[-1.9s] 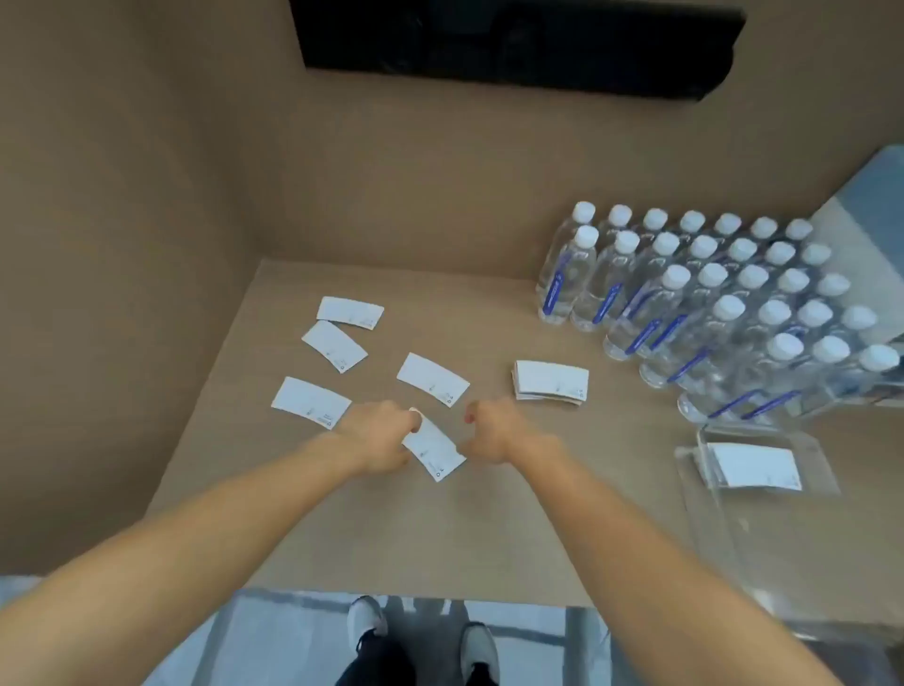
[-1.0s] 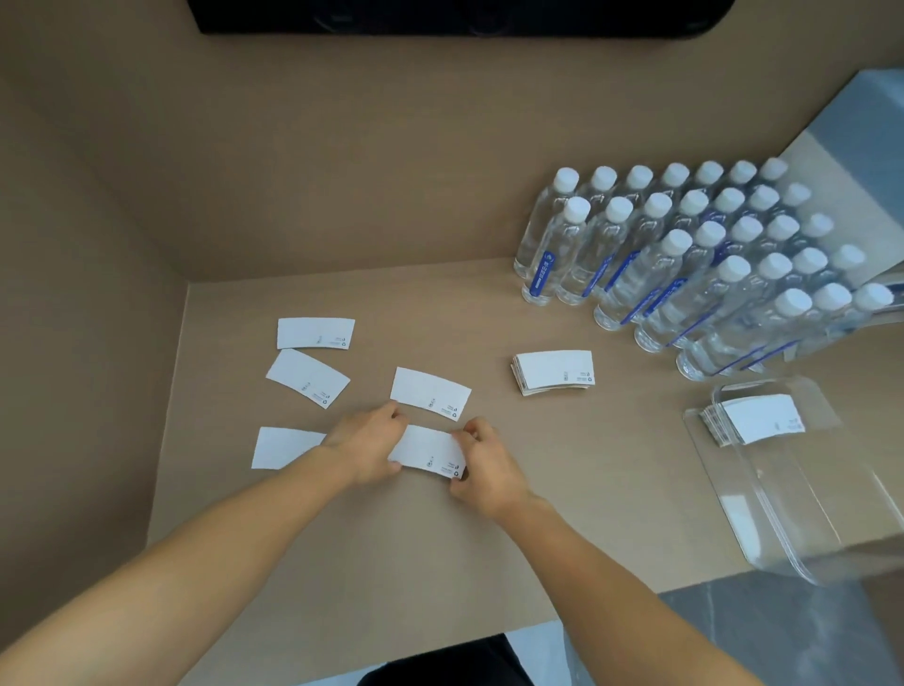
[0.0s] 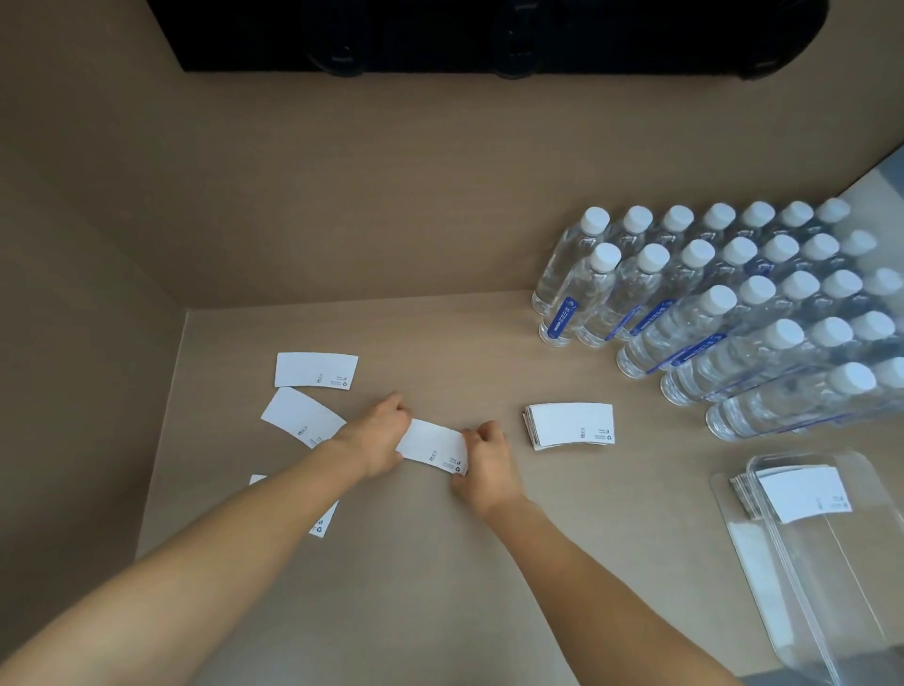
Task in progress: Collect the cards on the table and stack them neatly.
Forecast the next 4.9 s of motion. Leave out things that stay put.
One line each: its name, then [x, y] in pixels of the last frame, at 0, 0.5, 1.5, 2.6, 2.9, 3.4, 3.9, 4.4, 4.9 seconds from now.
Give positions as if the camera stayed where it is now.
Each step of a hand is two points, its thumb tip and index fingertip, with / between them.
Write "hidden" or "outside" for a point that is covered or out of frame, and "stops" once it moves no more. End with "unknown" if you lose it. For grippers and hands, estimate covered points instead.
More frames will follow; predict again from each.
white card: [432, 446] [436, 456] [442, 462] [442, 462] [442, 462] [442, 462] [442, 462] hidden hidden
white card: [319, 519] [319, 519] [319, 519] [275, 509] [292, 514] [374, 483] [435, 444] [436, 457] [434, 459]
left hand: [395, 445]/[396, 431] [398, 468]/[404, 452] [282, 506]/[293, 472] [237, 516]/[255, 472] [258, 529]/[267, 492] [345, 500]/[337, 475] [402, 463]/[393, 438] [401, 472]/[395, 454] [405, 480]/[399, 453]
right hand: [465, 470]/[464, 448] [469, 467]/[467, 437] [393, 493]/[400, 472] [315, 522]/[318, 487] [326, 535]/[329, 492] [410, 498]/[402, 451] [466, 460]/[461, 421] [471, 467]/[461, 438] [478, 469]/[464, 442]

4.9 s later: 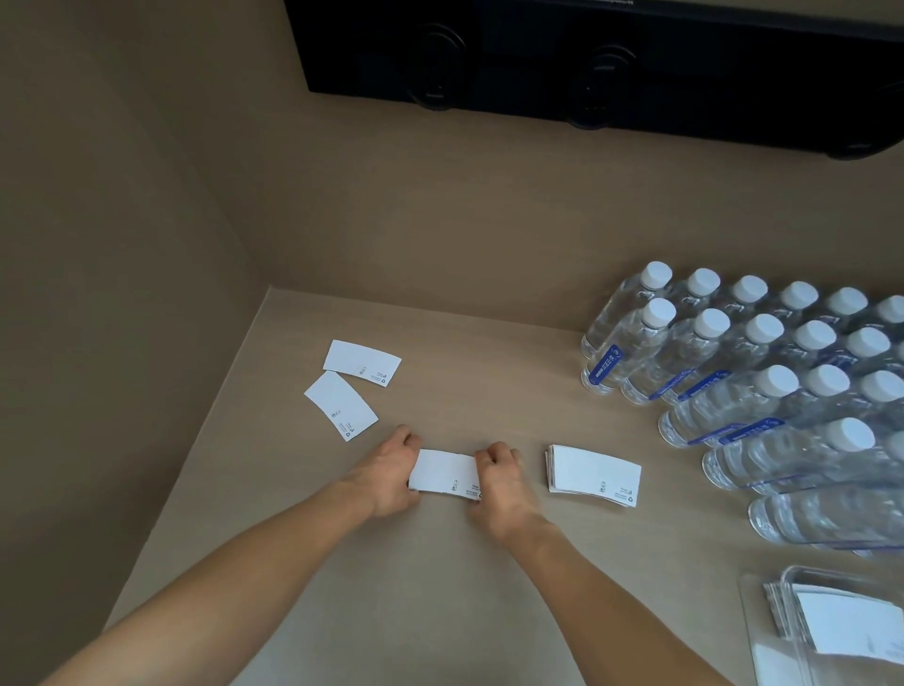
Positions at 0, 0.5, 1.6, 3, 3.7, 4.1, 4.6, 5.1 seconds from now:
white card: [340, 405] [340, 405] [339, 410] [455, 458] [449, 471] [449, 470] [443, 483] [443, 483]
left hand: [414, 484]/[414, 457] [396, 472]/[395, 438] [304, 400]/[324, 381] [422, 473]/[422, 445] [415, 484]/[414, 458] [414, 483]/[405, 460] [364, 432]/[365, 417] [342, 372]/[343, 357]
right hand: [486, 493]/[478, 463] [443, 478]/[460, 440] [344, 438]/[364, 419] [490, 485]/[488, 447] [485, 496]/[481, 461] [477, 484]/[482, 453] [434, 436]/[436, 417] [384, 396]/[392, 373]

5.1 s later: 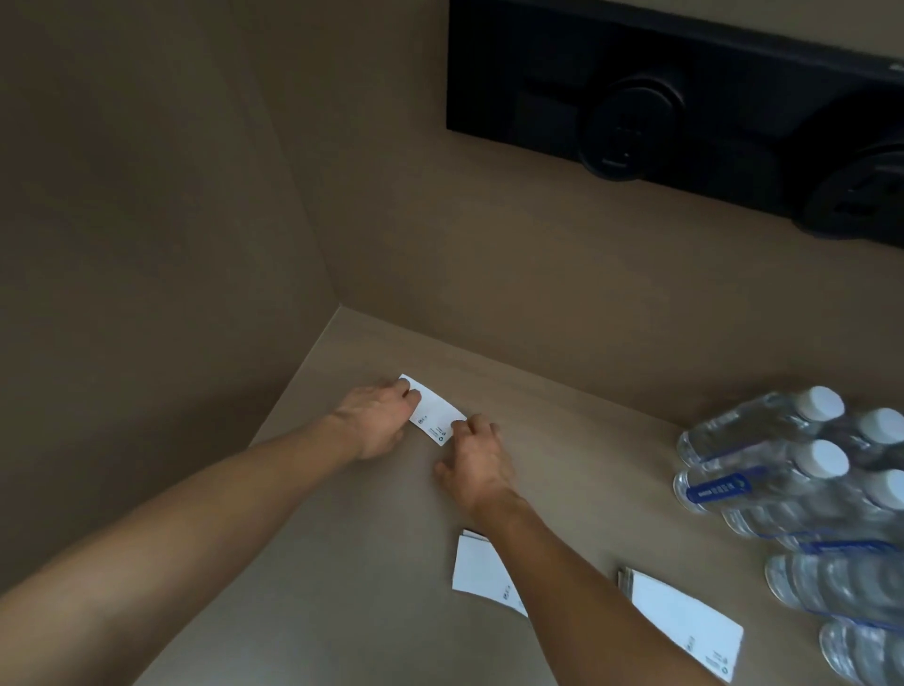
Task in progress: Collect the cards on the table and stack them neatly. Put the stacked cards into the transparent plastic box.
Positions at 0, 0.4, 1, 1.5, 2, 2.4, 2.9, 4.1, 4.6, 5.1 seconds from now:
white card: [432, 410] [427, 415] [463, 472] [498, 538] [500, 557] [496, 559] [497, 564] [496, 583] [586, 588] [694, 605]
left hand: [401, 419]/[404, 400] [405, 414]/[418, 380] [439, 484]/[437, 455] [471, 563]/[466, 527] [477, 581]/[475, 538] [470, 588]/[476, 531] [460, 578]/[467, 550] [453, 591]/[464, 564] [540, 607]/[549, 571] [662, 640]/[654, 584]
right hand: [442, 457]/[454, 430] [442, 436]/[447, 414] [487, 503]/[491, 472] [535, 578]/[531, 531] [534, 597]/[531, 547] [532, 611]/[535, 549] [543, 606]/[533, 545] [531, 631]/[538, 579] [620, 662]/[638, 603] [748, 671]/[746, 610]

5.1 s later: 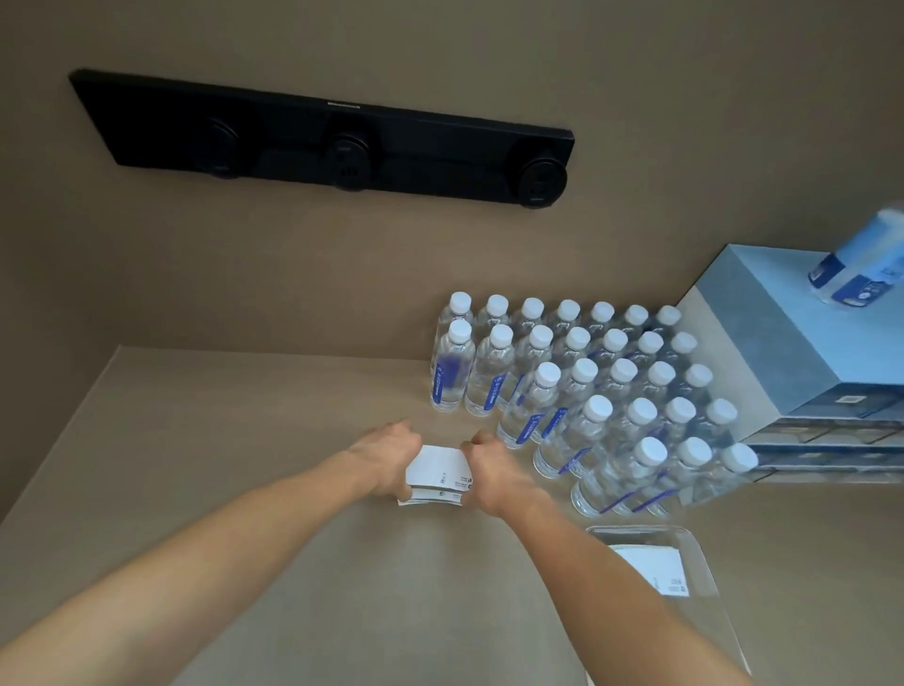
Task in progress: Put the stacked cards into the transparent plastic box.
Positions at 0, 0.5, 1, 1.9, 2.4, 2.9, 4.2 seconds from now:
white card: [439, 467] [436, 471] [438, 471] [433, 476] [434, 479] [433, 485] outside
left hand: [409, 490]/[403, 460] [410, 493]/[405, 463] [430, 484]/[400, 461] [424, 505]/[416, 451] [412, 495]/[412, 475] [407, 494]/[410, 470] outside/[517, 661]
right hand: [468, 487]/[465, 453] [458, 492]/[458, 458] [458, 495]/[466, 446] [447, 506]/[450, 457] [459, 486]/[451, 467] [462, 497]/[450, 467] outside

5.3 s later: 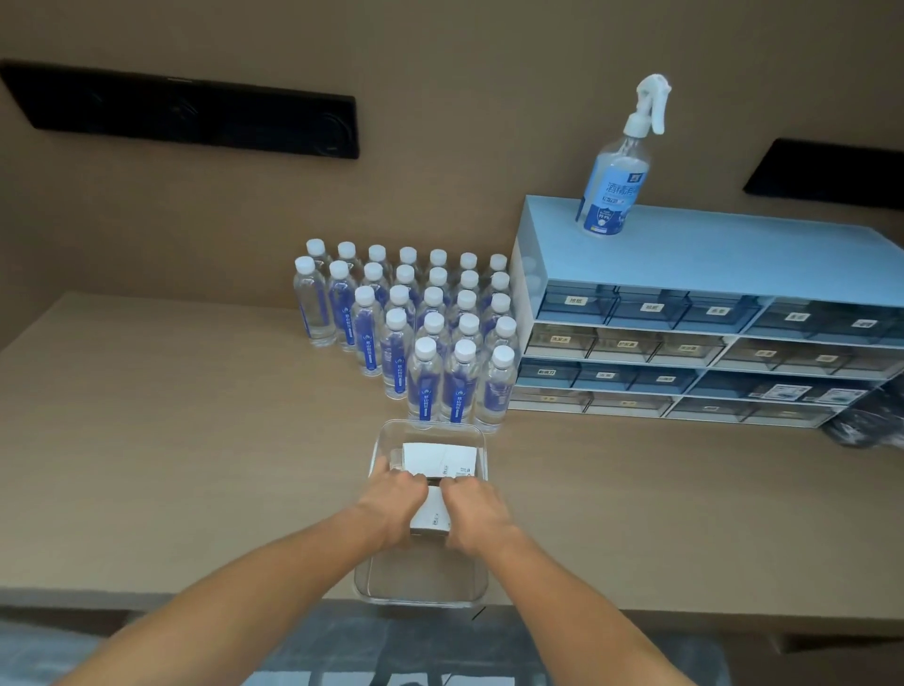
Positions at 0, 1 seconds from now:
white card: [431, 508] [432, 528]
left hand: [403, 517]/[409, 491] [401, 539]/[415, 497]

